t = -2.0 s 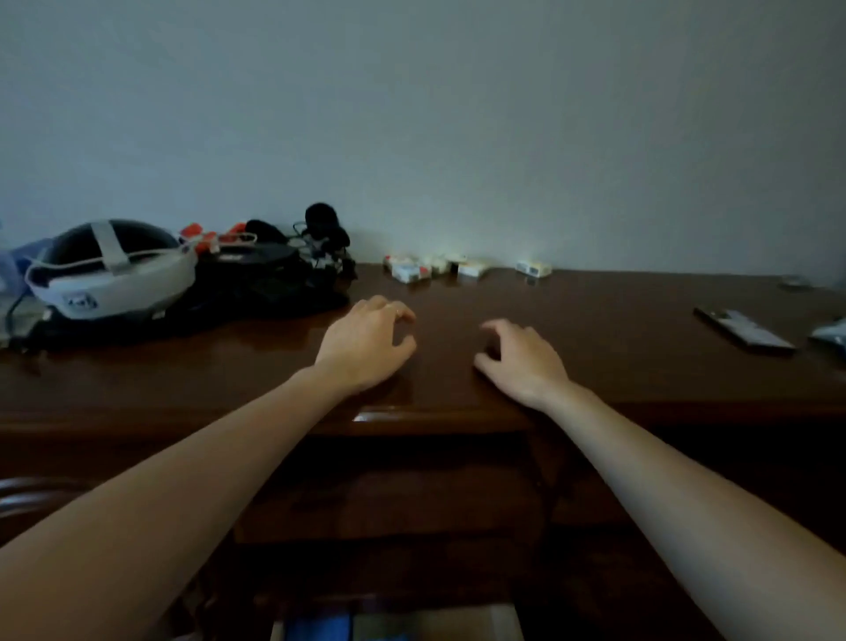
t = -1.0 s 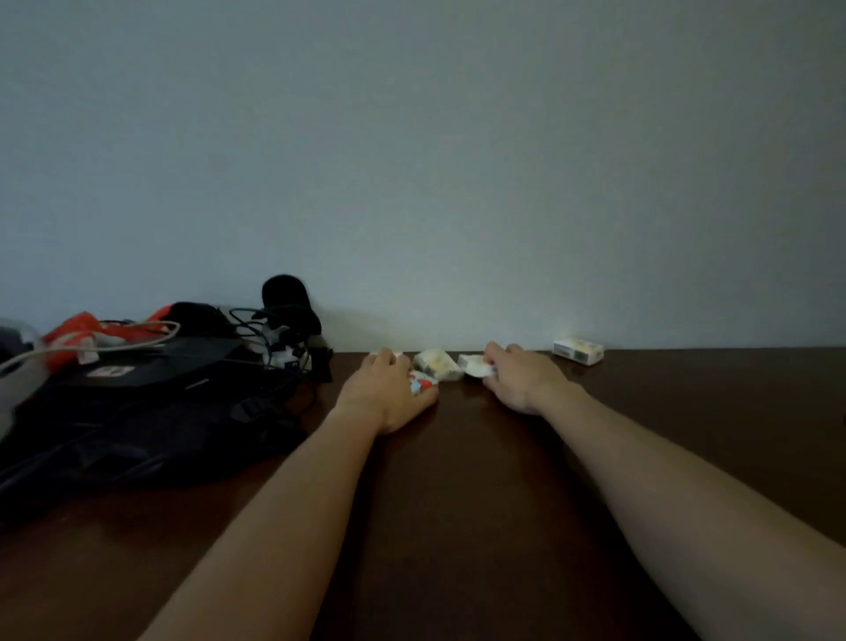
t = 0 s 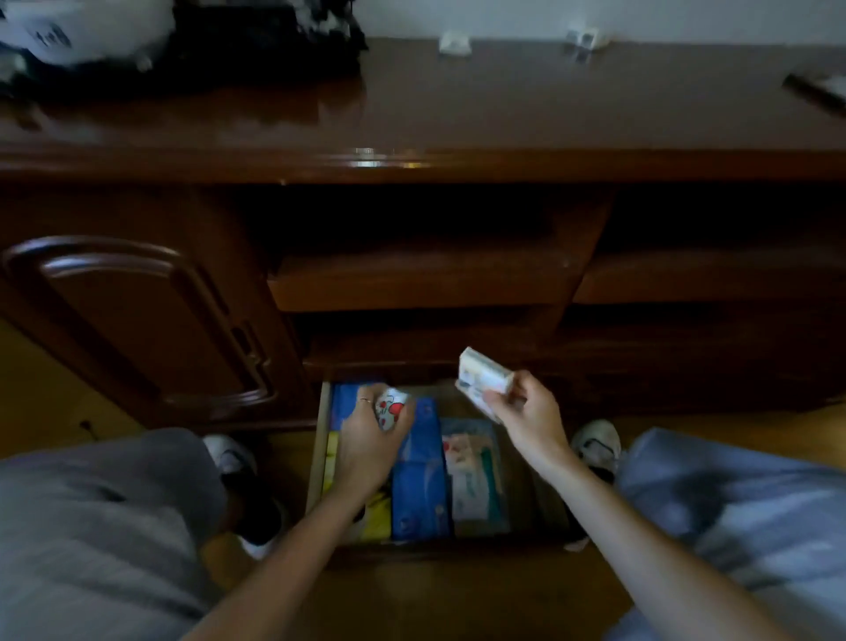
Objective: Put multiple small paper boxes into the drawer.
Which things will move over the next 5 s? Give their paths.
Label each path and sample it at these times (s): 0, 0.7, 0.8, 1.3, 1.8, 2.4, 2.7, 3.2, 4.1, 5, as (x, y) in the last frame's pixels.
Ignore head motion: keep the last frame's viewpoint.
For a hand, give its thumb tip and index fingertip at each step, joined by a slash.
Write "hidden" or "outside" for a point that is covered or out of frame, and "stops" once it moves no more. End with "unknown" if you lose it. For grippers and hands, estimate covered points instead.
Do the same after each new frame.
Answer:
white and red cartoon paper box: (391, 407) (400, 434) (398, 435) (384, 431) (381, 432) (396, 434) (402, 436) (402, 440) (412, 440) (426, 437)
small yellow paper box: hidden hidden hidden (397, 475) (389, 478) (404, 483) (409, 485) (407, 493) (416, 494) (429, 490)
small cream paper box: (484, 377) (422, 452) (417, 466) (405, 447) (401, 454) (418, 457) (425, 459) (424, 463) (434, 463) (446, 460)
small cartoon-printed paper box: (457, 449) (457, 449) (457, 449) (457, 449) (449, 438) (474, 419) (513, 488) (515, 509) (516, 496) (516, 496)
left hand: (414, 402)/(392, 393) (408, 431)/(410, 439) (416, 442)/(404, 438) (410, 462)/(386, 432) (403, 463)/(379, 433) (421, 466)/(393, 434) (425, 466)/(394, 432) (424, 473)/(392, 437) (433, 474)/(403, 436) (446, 470)/(420, 435)
right hand: (483, 390)/(492, 384) (418, 463)/(427, 450) (419, 476)/(416, 450) (415, 456)/(418, 435) (448, 450)/(447, 419) (473, 429)/(481, 414) (521, 499)/(512, 468) (528, 511)/(529, 509) (521, 493)/(487, 448) (474, 441)/(474, 441)

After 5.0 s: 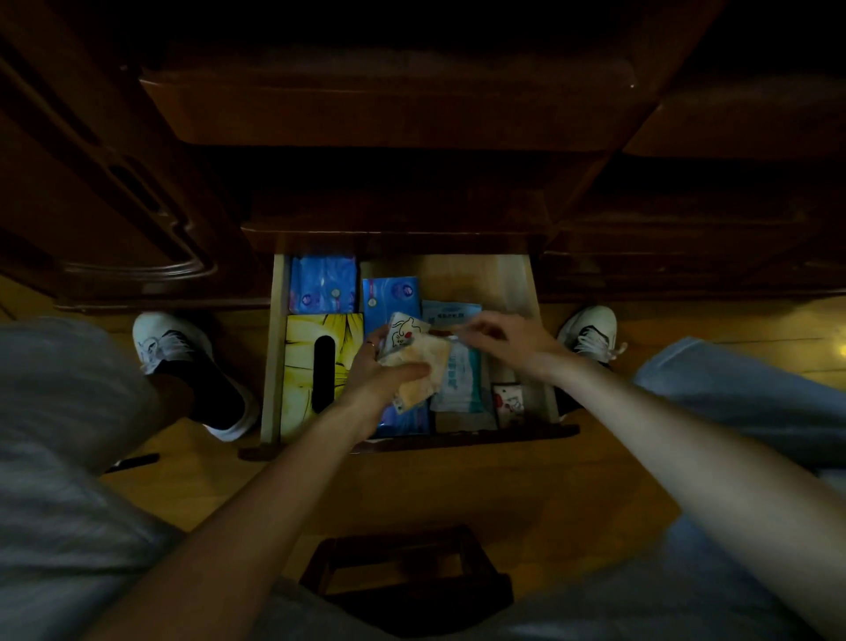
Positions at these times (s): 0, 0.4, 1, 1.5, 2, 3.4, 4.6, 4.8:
white and red cartoon paper box: (404, 333) (407, 338) (391, 346) (391, 345) (389, 344) (493, 327) stops
small yellow paper box: (407, 395) (407, 386) (389, 392) (390, 393) (389, 391) (382, 378) (444, 379) (458, 393)
small cream paper box: (428, 357) (507, 360) (506, 362) (505, 364) (500, 373) (502, 362) stops
left hand: (427, 369)/(397, 327) (425, 372)/(395, 334) (408, 381)/(382, 344) (409, 381)/(384, 343) (409, 380)/(379, 340) (390, 368)/(385, 360) (441, 372)/(429, 348) (455, 382)/(434, 362)
right hand: (463, 338)/(462, 335) (508, 351)/(508, 343) (510, 391)/(504, 385) (518, 358)/(515, 356) (508, 366)/(515, 362) (499, 323)/(502, 310) (458, 374)/(440, 355) (461, 371)/(450, 353)

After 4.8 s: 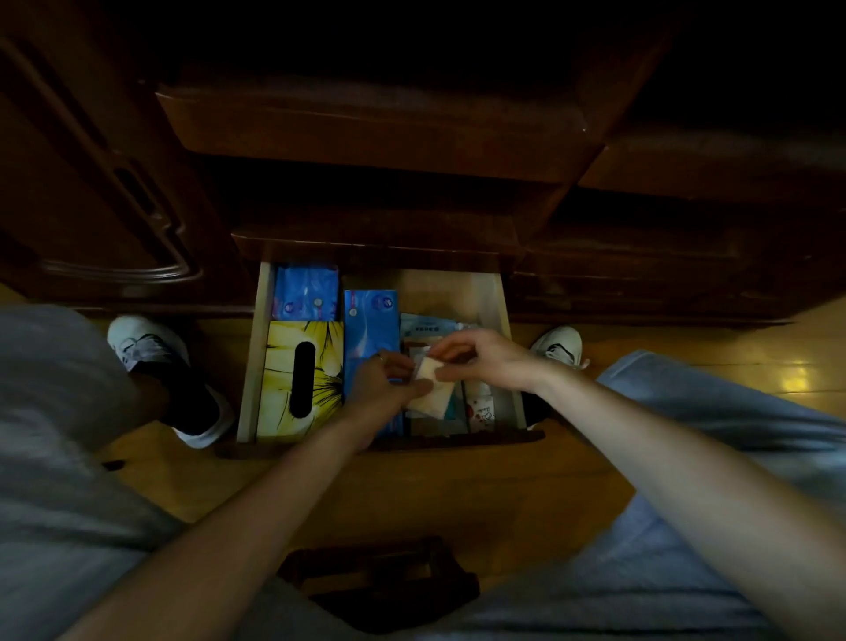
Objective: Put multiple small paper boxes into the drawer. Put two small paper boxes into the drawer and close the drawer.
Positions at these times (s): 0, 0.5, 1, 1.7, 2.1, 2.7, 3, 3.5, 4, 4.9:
small yellow paper box: (432, 389) (483, 410) (483, 412) (485, 402) stops
small yellow and white paper box: hidden hidden hidden outside outside outside outside outside outside (627, 22)
left hand: (430, 384)/(411, 366) (410, 448)/(403, 433) (414, 447)/(402, 431) outside outside outside outside outside outside (492, 34)/outside
right hand: (436, 374)/(426, 357) (485, 394)/(482, 384) (490, 393)/(479, 376) outside outside outside outside outside outside (586, 59)/outside

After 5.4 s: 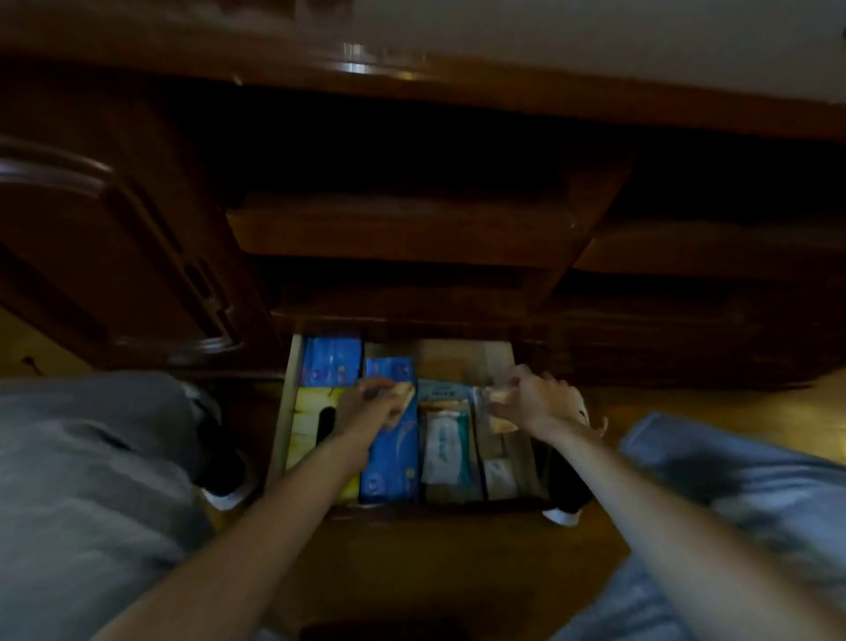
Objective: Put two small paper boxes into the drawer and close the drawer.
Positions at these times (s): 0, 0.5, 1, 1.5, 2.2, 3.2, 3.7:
small pale yellow paper box: (399, 399) (410, 419) (421, 426) (435, 431) (482, 396) (478, 405) (478, 393)
small yellow and white paper box: (501, 410) (494, 440) stops
left hand: (401, 397)/(398, 388) (399, 420)/(405, 419) (419, 427)/(413, 416) (439, 438)/(422, 405) (411, 440)/(411, 436) (401, 450)/(404, 443) (393, 462)/(388, 447)
right hand: (483, 401)/(503, 382) (497, 446)/(497, 441) (482, 410)/(490, 407) (443, 417)/(435, 404) (485, 388)/(488, 380) (483, 404)/(480, 396) (483, 408)/(478, 407)

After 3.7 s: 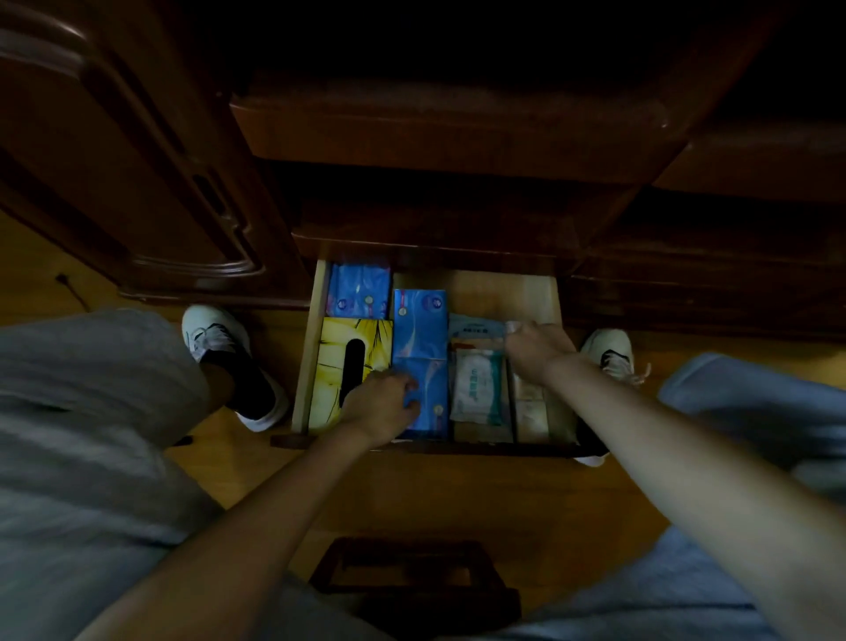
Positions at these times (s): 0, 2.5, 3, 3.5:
wooden drawer: (436, 358) hidden (430, 279) (435, 278)

